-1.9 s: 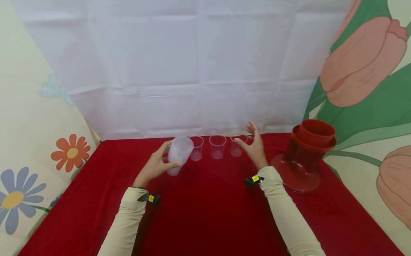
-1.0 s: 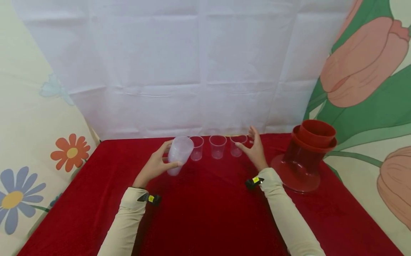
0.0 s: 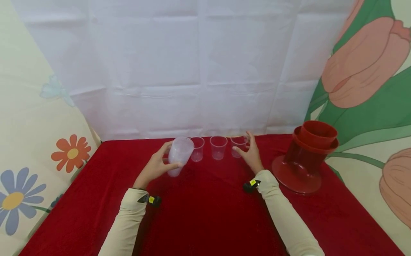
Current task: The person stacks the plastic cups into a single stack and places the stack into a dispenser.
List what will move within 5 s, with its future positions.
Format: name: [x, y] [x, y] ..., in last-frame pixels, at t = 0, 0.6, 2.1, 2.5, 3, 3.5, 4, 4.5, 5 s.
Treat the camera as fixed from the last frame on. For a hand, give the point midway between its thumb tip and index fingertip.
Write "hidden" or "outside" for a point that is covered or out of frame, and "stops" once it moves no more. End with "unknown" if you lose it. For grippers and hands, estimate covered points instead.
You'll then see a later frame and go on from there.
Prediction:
clear plastic cup: [238, 146] [238, 145] [240, 140] [241, 137] [241, 135] [241, 134] [238, 132] stops
right hand: [243, 139] [243, 140] [246, 134] [246, 131] [246, 130] [246, 129] [243, 127] stops

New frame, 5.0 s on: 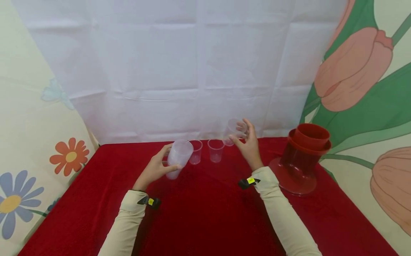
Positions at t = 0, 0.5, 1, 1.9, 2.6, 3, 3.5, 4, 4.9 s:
clear plastic cup: [233, 132] [232, 132] [231, 131] [226, 131] [224, 131] [222, 131] [220, 130] [216, 129] [208, 131]
right hand: [239, 128] [239, 128] [238, 127] [234, 126] [231, 127] [228, 127] [226, 126] [223, 125] [214, 125]

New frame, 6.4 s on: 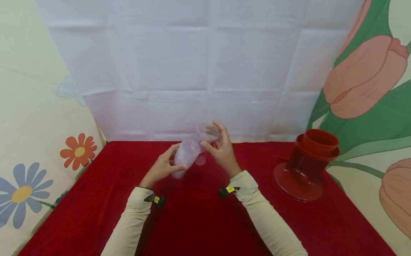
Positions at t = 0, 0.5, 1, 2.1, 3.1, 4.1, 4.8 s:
clear plastic cup: [204, 136] [203, 136] [199, 139] [195, 145] [190, 150] [190, 150] hidden
right hand: [209, 133] [208, 133] [205, 135] [200, 142] [197, 147] [199, 147] [215, 139]

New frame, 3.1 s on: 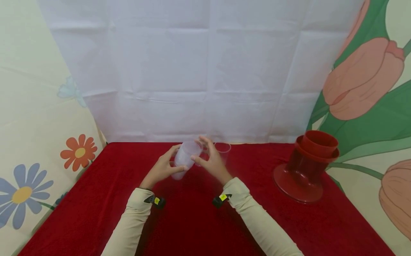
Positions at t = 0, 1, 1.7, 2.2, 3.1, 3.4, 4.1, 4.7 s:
right hand: [198, 147] [199, 148] [215, 140] [222, 137] [229, 139] [229, 141] [229, 143] [228, 145]

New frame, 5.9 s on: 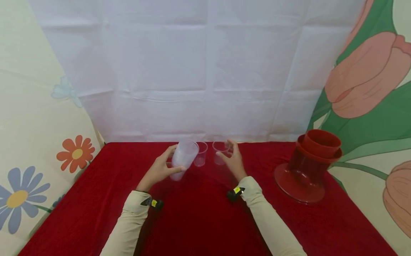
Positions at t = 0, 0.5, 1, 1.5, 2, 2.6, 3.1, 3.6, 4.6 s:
clear plastic cup: [220, 151] [221, 148] [221, 148] [221, 146] [221, 143] [222, 141] [222, 138] [222, 135] [220, 133]
right hand: [224, 146] [225, 142] [226, 141] [226, 140] [228, 136] [229, 134] [231, 133] [232, 129] [231, 128]

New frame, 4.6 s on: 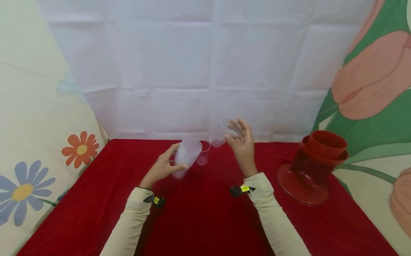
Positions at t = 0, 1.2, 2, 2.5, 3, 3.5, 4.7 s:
clear plastic cup: [223, 132] [216, 131] [209, 130] [205, 132] [201, 135] [199, 137] [196, 143]
right hand: [234, 127] [226, 125] [218, 125] [213, 128] [209, 131] [207, 134] [203, 139]

